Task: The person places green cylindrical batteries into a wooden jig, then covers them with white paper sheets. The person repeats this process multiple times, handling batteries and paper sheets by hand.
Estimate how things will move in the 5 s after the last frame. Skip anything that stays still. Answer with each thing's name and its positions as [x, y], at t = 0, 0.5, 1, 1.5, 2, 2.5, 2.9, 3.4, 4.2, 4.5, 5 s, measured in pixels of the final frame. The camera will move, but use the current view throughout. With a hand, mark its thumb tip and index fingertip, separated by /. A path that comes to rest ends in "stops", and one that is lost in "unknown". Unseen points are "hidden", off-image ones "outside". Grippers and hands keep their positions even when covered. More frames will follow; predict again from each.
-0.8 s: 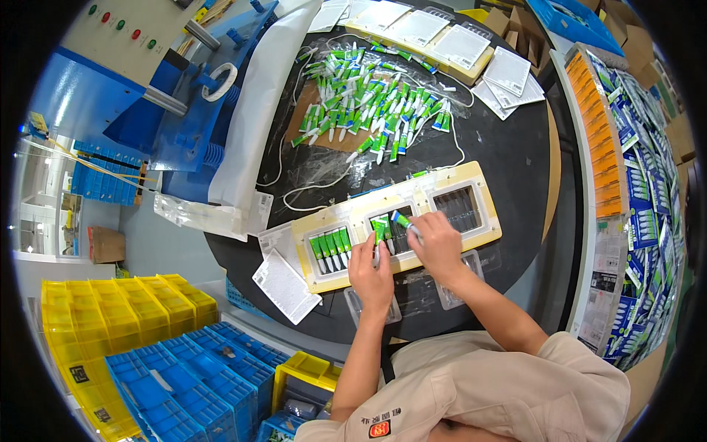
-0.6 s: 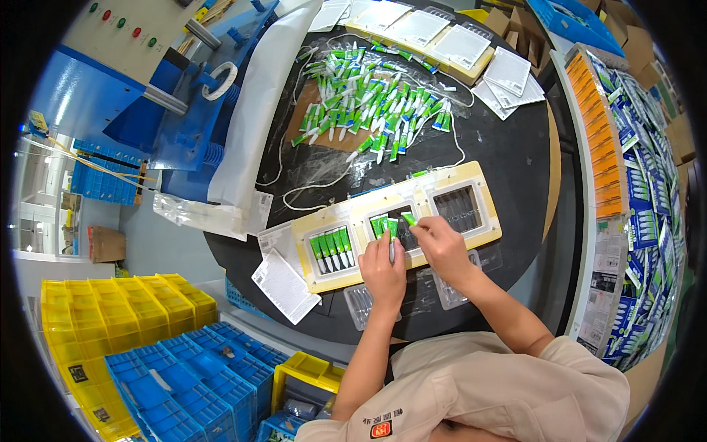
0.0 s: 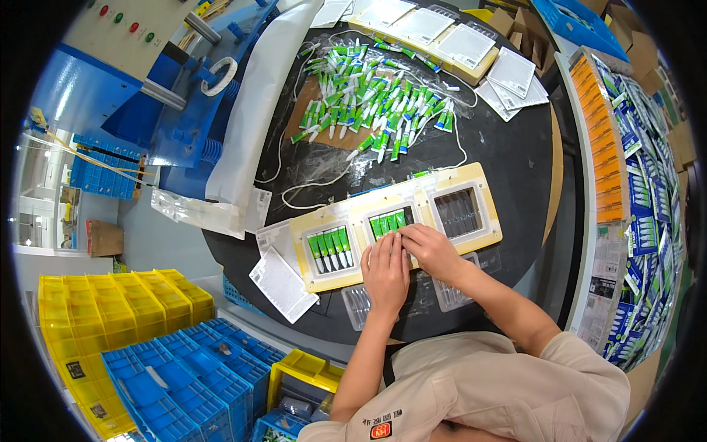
green and white tube: [404, 139] [398, 139] [418, 196] [411, 221] [410, 223] stops
green and white tube: [361, 148] [361, 148] [361, 148] [361, 148] [361, 148] [361, 148] [376, 167] [444, 213] [450, 208] stops
green and white tube: hidden hidden hidden [403, 139] [403, 139] [404, 140] [450, 159] [455, 209] stops
green and white tube: hidden hidden hidden hidden hidden hidden hidden hidden [393, 131] [405, 137] [450, 208]
green and white tube: hidden hidden hidden hidden hidden hidden hidden [451, 118] [446, 128] [475, 117] [460, 206]
left hand: [403, 252]/[395, 236] [414, 260]/[408, 236] [412, 259]/[407, 234] [414, 262]/[407, 236] [414, 262]/[407, 238] [377, 194]/[368, 178] [376, 181]/[367, 182] [445, 228]/[435, 220] [410, 134]/[399, 136] [406, 146]/[402, 140] [451, 233]/[459, 217]
right hand: [408, 248]/[402, 240] [392, 145]/[408, 140] [422, 203]/[411, 190] [422, 248]/[416, 233] [421, 248]/[413, 230] [400, 141]/[416, 145] [448, 164]/[449, 158] [450, 225]/[451, 214] [439, 118]/[456, 119] [474, 128]/[476, 120] [471, 229]/[466, 217]

